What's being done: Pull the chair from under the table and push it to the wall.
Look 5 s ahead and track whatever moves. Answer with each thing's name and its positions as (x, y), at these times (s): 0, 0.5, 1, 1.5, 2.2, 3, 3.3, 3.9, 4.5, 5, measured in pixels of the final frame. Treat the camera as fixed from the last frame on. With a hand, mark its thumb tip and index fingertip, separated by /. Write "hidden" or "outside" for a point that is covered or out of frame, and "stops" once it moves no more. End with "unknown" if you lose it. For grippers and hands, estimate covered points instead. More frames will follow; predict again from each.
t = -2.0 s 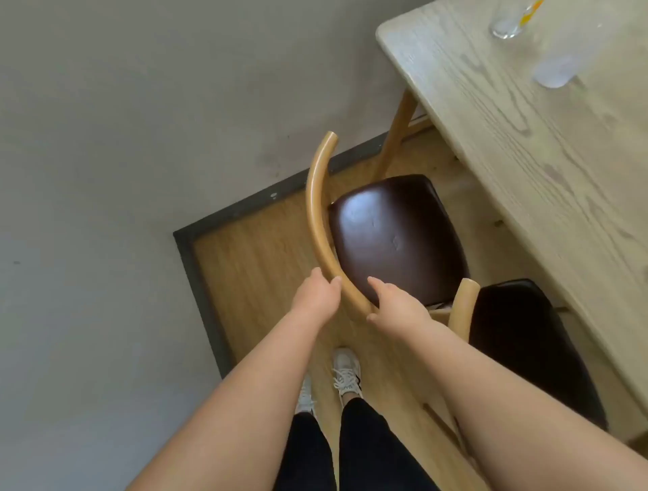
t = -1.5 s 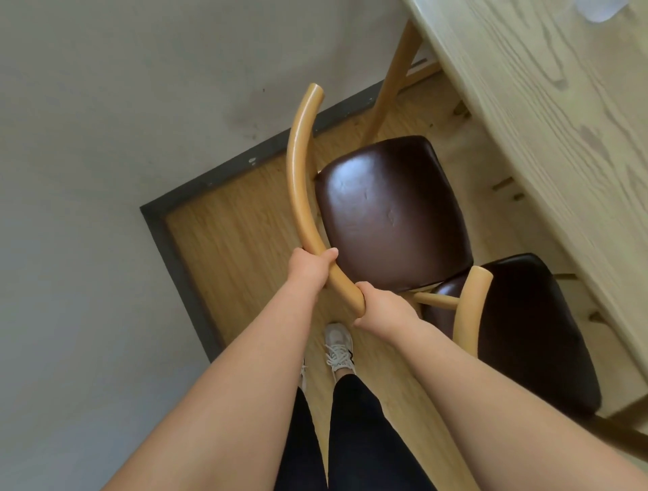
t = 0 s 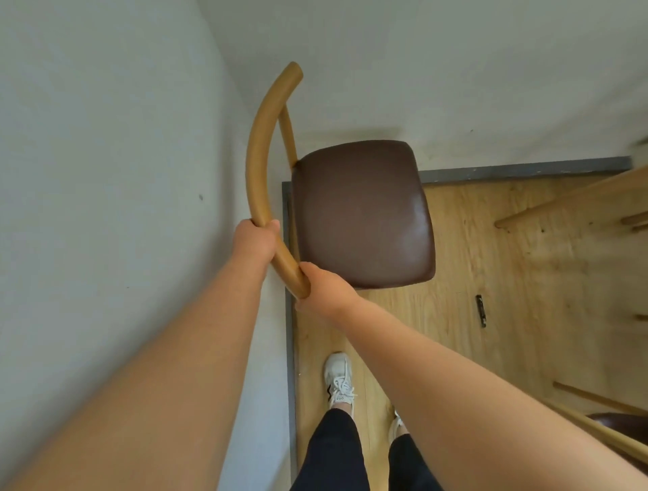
wooden chair with brown seat: (620, 430) (620, 430) (620, 430) (620, 430) (602, 462) (581, 455) (541, 440) (428, 414) (376, 430) (375, 450)
left hand: (274, 219)/(269, 226) (277, 243)/(245, 208) (490, 328)/(505, 285) outside outside outside outside outside outside outside
right hand: (298, 303)/(296, 273) (336, 289)/(340, 266) (525, 371)/(538, 343) outside outside outside outside outside outside outside

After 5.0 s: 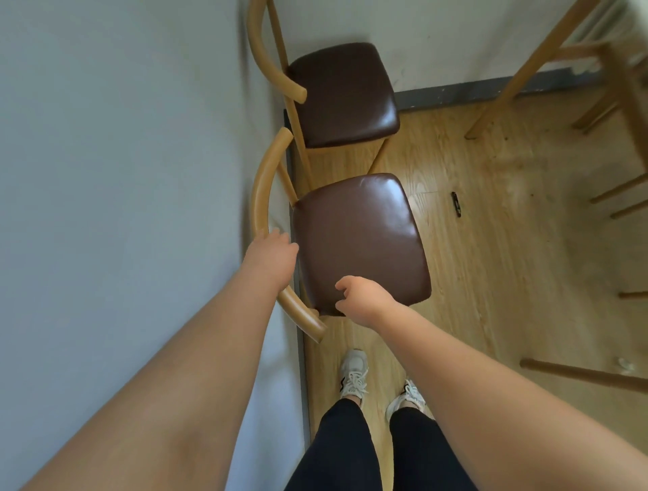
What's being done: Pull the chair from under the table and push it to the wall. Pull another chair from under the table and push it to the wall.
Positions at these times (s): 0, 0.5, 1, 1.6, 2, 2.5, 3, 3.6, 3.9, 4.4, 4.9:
wooden chair with brown seat: (358, 243) (353, 257) stops
left hand: (279, 260)/(290, 247) (440, 255)/(456, 239) outside outside outside outside outside outside outside outside outside
right hand: (343, 302)/(337, 280) (497, 304)/(495, 281) outside outside outside outside outside outside outside outside outside

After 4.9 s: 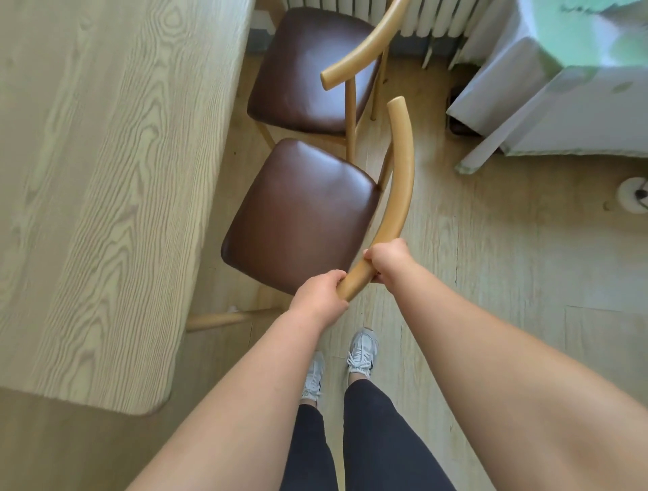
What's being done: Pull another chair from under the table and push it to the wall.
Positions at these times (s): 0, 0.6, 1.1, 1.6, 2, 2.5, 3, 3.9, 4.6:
wooden chair with brown seat: (302, 216) (311, 301) (312, 397) outside outside outside outside outside outside
left hand: (344, 300)/(349, 281) (303, 407)/(327, 393) outside/(271, 483) outside outside outside outside outside outside
right hand: (366, 255)/(382, 248) (354, 373)/(374, 366) (362, 478)/(384, 467) outside outside outside outside outside outside

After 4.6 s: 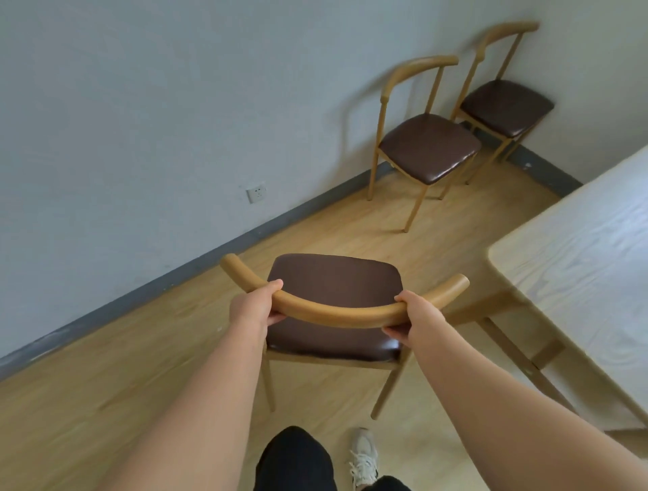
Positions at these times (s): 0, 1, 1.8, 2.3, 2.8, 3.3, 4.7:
wooden chair with brown seat: (334, 302) (340, 142) (343, 127) (334, 145) (328, 152) (326, 152) (316, 131)
left hand: (284, 282)/(267, 292) (317, 130)/(306, 140) (313, 135)/(307, 138) (290, 157)/(287, 163) (287, 174)/(287, 179) (291, 152)/(293, 154) (283, 132)/(284, 137)
right hand: (386, 297)/(399, 307) (376, 163)/(382, 182) (343, 171)/(343, 185) (343, 200)/(348, 220) (333, 208)/(336, 219) (291, 201)/(293, 210) (270, 139)/(284, 140)

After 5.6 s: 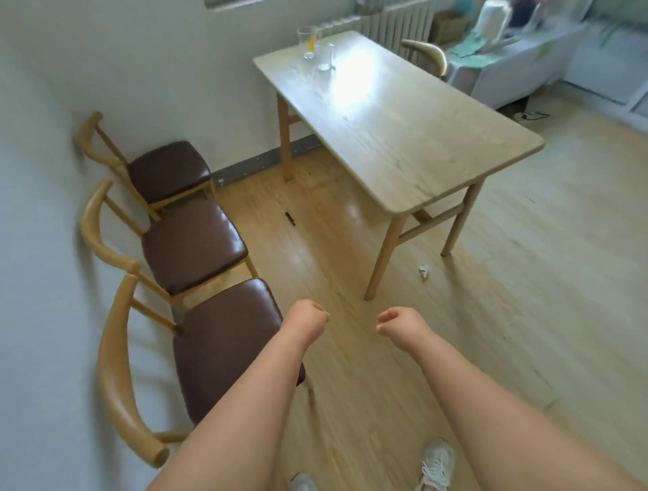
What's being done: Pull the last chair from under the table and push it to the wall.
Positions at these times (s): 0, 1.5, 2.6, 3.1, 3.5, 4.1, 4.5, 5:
wooden chair with brown seat: (425, 59) (425, 59) (425, 59) (434, 57) (416, 71) (410, 81) (428, 81) (438, 83)
left hand: (325, 314)/(326, 313) (613, 117)/(597, 118) (514, 49)/(502, 55) (474, 42)/(468, 48) (455, 59)/(449, 64) (452, 71)/(446, 74) (467, 78)/(455, 80) (477, 79)/(472, 92)
right hand: (377, 330)/(376, 322) outside (550, 39)/(542, 42) (491, 29)/(484, 32) (453, 44)/(450, 47) (440, 59)/(441, 61) (464, 67)/(464, 69) (473, 68)/(475, 76)

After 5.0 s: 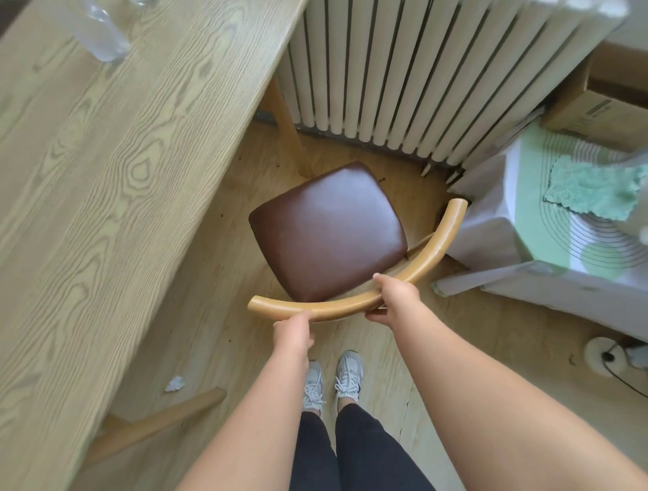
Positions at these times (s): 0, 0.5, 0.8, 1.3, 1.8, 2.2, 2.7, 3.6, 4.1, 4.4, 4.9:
wooden chair with brown seat: (329, 231) (328, 232) (325, 242) (315, 280) (298, 353) (275, 426) outside outside outside outside outside
left hand: (314, 315)/(300, 319) (313, 301)/(309, 309) (300, 311)/(295, 317) (262, 354)/(258, 358) outside/(212, 490) outside outside outside outside outside outside
right hand: (369, 278)/(382, 287) (393, 260)/(407, 269) (389, 280)/(402, 279) (366, 328)/(381, 324) (343, 470)/(364, 450) outside outside outside outside outside outside

